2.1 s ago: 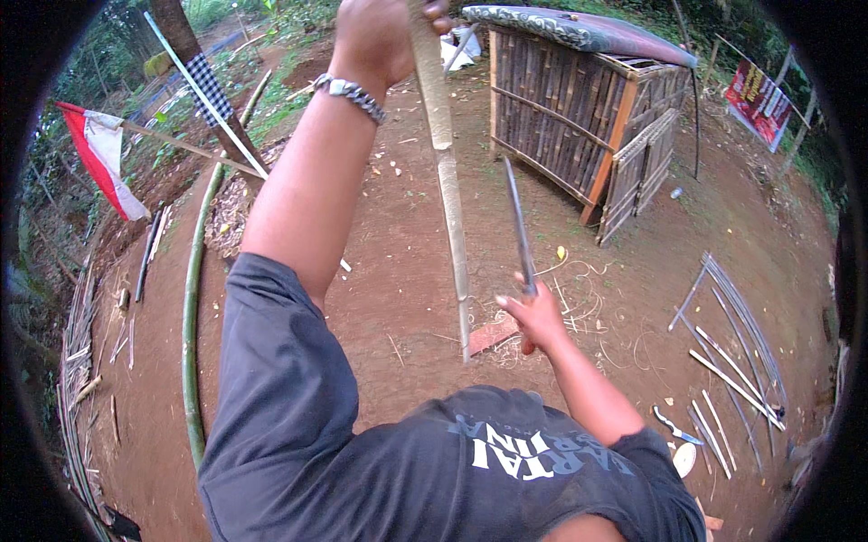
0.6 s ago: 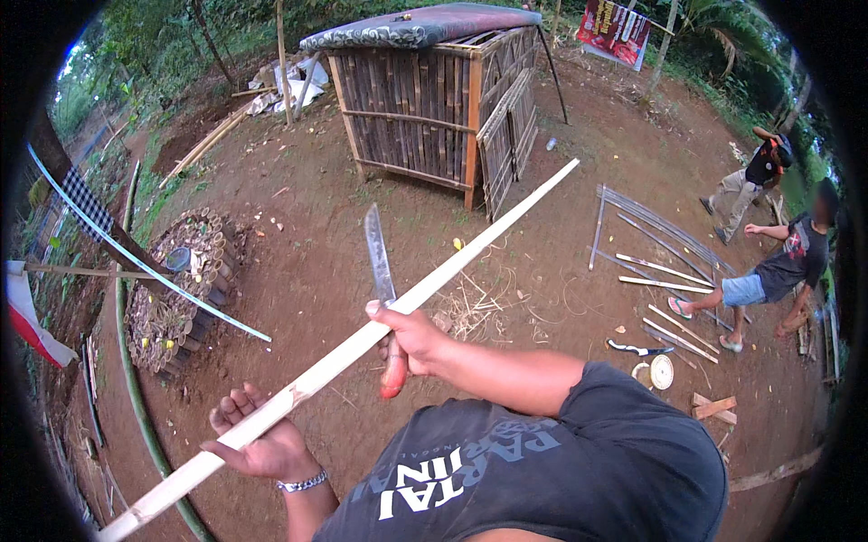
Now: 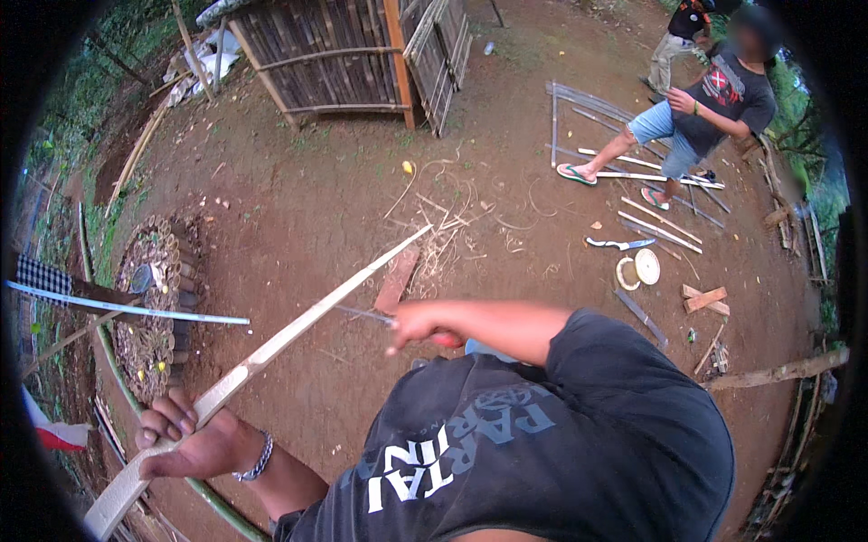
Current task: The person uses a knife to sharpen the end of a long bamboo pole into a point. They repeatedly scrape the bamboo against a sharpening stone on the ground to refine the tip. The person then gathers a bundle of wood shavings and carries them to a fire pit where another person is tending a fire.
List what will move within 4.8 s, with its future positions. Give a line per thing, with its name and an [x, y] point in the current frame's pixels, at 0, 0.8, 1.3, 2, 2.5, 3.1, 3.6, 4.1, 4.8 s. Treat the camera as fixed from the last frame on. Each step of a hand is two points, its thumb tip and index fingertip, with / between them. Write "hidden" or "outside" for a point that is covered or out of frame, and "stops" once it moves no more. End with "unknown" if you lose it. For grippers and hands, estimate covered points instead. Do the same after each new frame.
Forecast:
long split bamboo strip: [278, 343] [295, 363] [268, 466] outside outside outside outside outside outside
machete with orange handle: [380, 318] [466, 327] [509, 331] [491, 340] [392, 463] outside outside [395, 491] [396, 454]
left hand: [145, 477]/[157, 432] [159, 486]/[172, 452] unknown
right hand: [390, 351]/[406, 335] [501, 363]/[510, 356] [521, 362]/[527, 353] [505, 381]/[504, 356] [422, 500]/[419, 474] outside outside [437, 517]/[433, 503] [440, 480]/[439, 472]

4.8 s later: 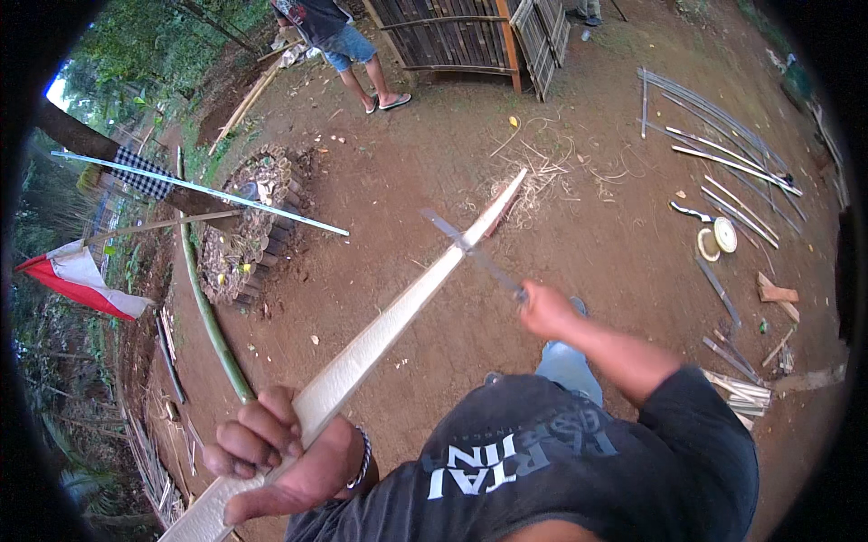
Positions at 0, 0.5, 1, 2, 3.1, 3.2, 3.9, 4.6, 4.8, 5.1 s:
long split bamboo strip: [369, 346] [401, 337] [401, 326] [355, 291] [408, 140] [416, 122] [452, 96] [458, 104] stops
machete with orange handle: [484, 263] [457, 261] [467, 258] [500, 230] [492, 184] [470, 161] [536, 143] [508, 127] [511, 145] [512, 157]
left hand: [228, 525]/[242, 464] outside/[269, 482] [271, 541]/[272, 476] [168, 450]/[202, 397] [188, 170]/[261, 135] [180, 139]/[260, 107] outside outside outside outside
right hand: [521, 305]/[522, 299] [498, 301]/[500, 290] [503, 305]/[507, 289] [514, 276]/[518, 269] [521, 219]/[520, 213] [517, 209]/[516, 200] [564, 171]/[558, 169] [555, 159]/[549, 156] [557, 167]/[549, 164] [560, 181]/[553, 176]

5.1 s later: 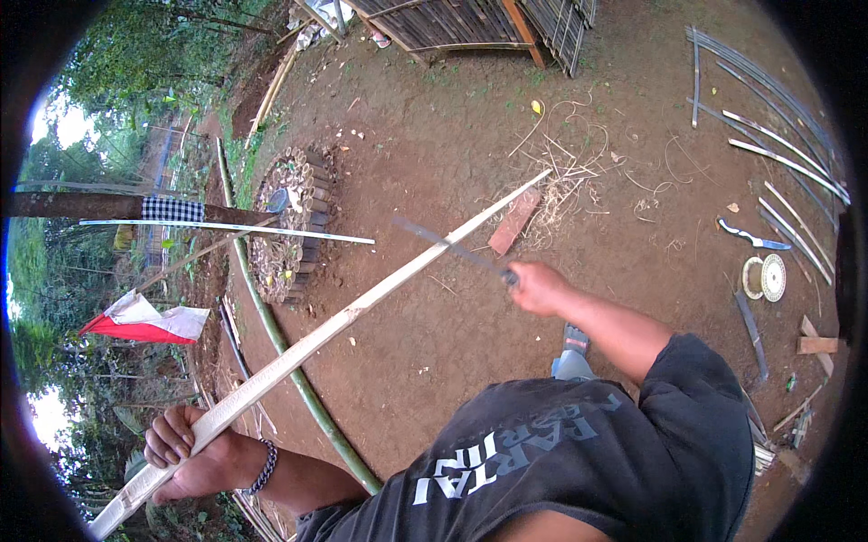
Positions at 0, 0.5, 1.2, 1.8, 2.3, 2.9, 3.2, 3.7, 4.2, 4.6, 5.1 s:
long split bamboo strip: [328, 329] [317, 336] [255, 285] [234, 292] [228, 306] [198, 356] [190, 373] [219, 396] [249, 476] [289, 521] [304, 536]
machete with orange handle: [468, 255] [448, 258] [556, 280] [615, 294] [588, 296] [467, 266] [458, 273] [410, 289] [271, 448] [347, 457] [334, 480]
left hand: [152, 501]/[169, 464] [156, 487]/[167, 446] [117, 385]/[130, 355] [135, 348]/[144, 337] [158, 349]/[166, 340] [184, 375]/[182, 354] [190, 381]/[187, 360] [189, 426]/[186, 411] [226, 506]/[221, 494] outside/[261, 537] outside
right hand: [524, 284]/[520, 273] [511, 275]/[505, 266] [642, 346]/[647, 341] [618, 321]/[623, 314] [599, 326]/[604, 319] [484, 307]/[487, 302] [478, 313]/[481, 306] [431, 336]/[436, 324] [323, 475]/[312, 455] [388, 492]/[384, 478] [396, 518]/[391, 503]

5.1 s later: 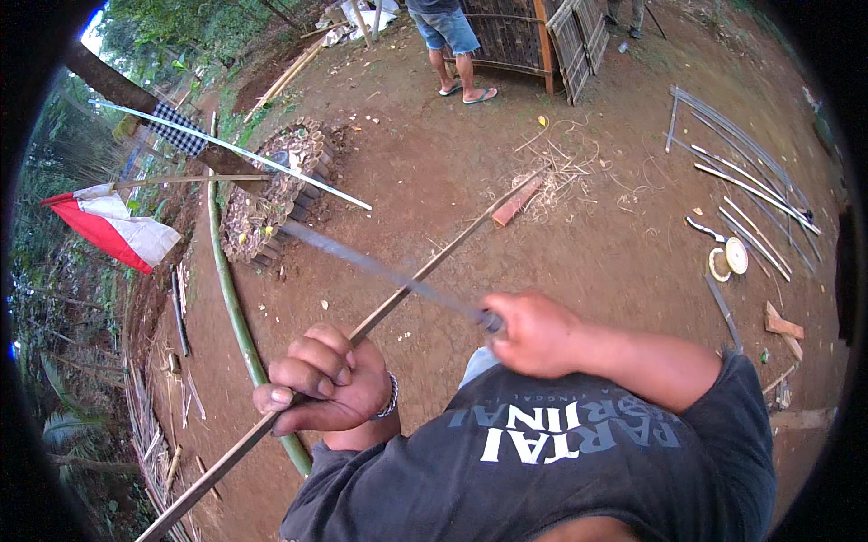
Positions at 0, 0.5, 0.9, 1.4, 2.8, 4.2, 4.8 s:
long split bamboo strip: [369, 322] [383, 323] [385, 323] [400, 311] [418, 262] [380, 244] [289, 210]
machete with orange handle: [404, 282] [411, 288] [477, 278] [458, 289] [509, 235] [552, 290] [584, 314]
left hand: [281, 440]/[288, 394] [292, 450]/[299, 405] [298, 455]/[304, 408] [294, 453]/[297, 405] [260, 423]/[273, 381] [218, 360]/[233, 305] [163, 292]/[183, 236]
right hand: [503, 339]/[490, 318] [505, 345]/[496, 321] [540, 345]/[531, 320] [543, 339]/[539, 319] [552, 288]/[550, 277] [577, 322]/[577, 319] [630, 374]/[633, 372]

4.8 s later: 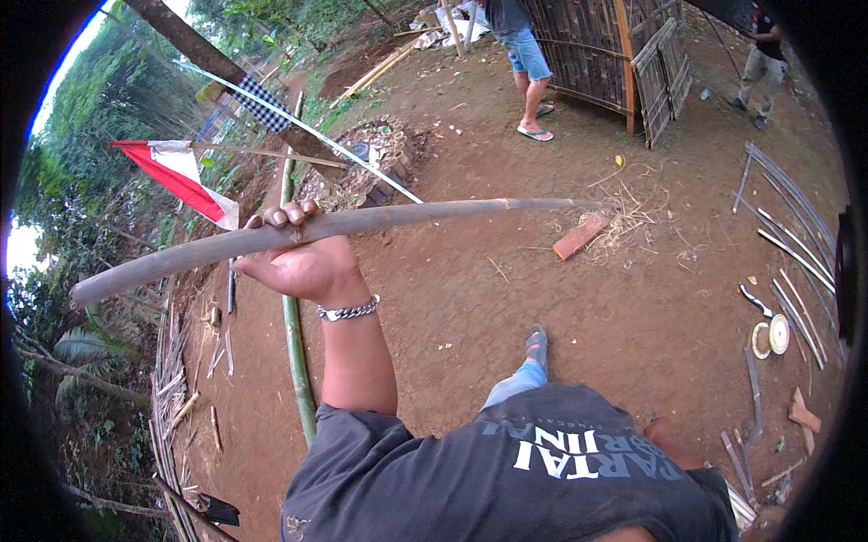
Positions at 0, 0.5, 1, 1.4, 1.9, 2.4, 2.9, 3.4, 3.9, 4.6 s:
long split bamboo strip: [355, 220] [334, 234] [331, 264] [298, 288] [276, 341] [289, 365] [289, 369] [292, 369] [301, 357] [351, 300]
machete with orange handle: [616, 363] [634, 384] [606, 340] [525, 295] [338, 332] [391, 349] [380, 350] [444, 336] [460, 321] [525, 281]
left hand: [233, 265]/[259, 223] [235, 268]/[265, 242] [250, 288]/[267, 266] [200, 335]/[206, 299] [213, 374]/[231, 358] [225, 403]/[245, 386] [226, 406]/[247, 390] [228, 410]/[250, 394] [219, 399]/[241, 388] [190, 360]/[211, 353]
right hand: [646, 433]/[650, 431] [632, 421]/[637, 419] [594, 383]/[608, 371] [515, 362]/[527, 340] [384, 399]/[385, 373] [418, 418]/[423, 397] [425, 413]/[429, 393] [452, 399]/[461, 384] [474, 381]/[480, 366] [530, 332]/[535, 319]

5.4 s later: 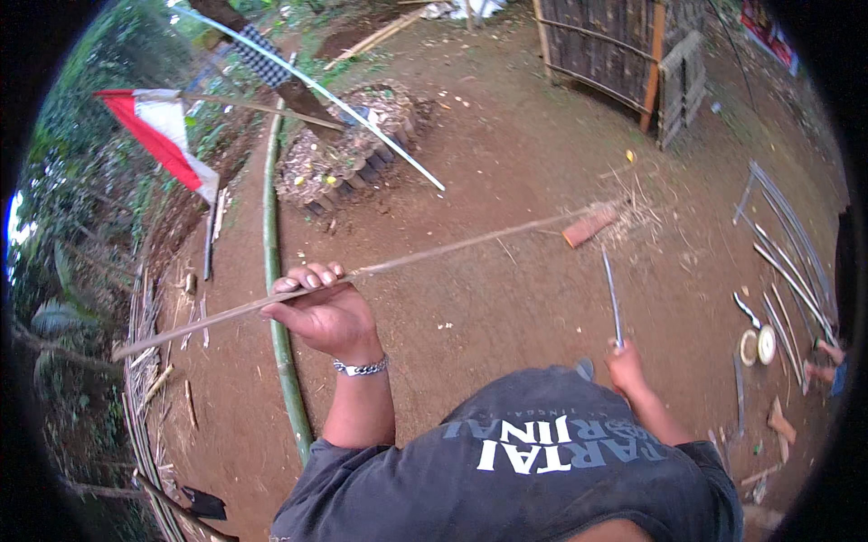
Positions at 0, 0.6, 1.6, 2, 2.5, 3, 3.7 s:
long split bamboo strip: [366, 271] [444, 337] [499, 191] [516, 174] [521, 173] [536, 110] [526, 83]
machete with orange handle: [614, 309] [569, 293] [549, 220] [605, 207] [602, 206] [639, 230] [527, 139]
left hand: [257, 323]/[292, 292] [313, 417]/[356, 374] [209, 216]/[296, 181] [167, 154]/[291, 115] [134, 118]/[276, 79] outside [405, 17]/[440, 24]
right hand: [608, 354]/[611, 346] [557, 353]/[563, 339] [587, 271]/[584, 255] [614, 253]/[612, 245] [620, 254]/[617, 244] [634, 257]/[635, 254] [576, 191]/[574, 180]

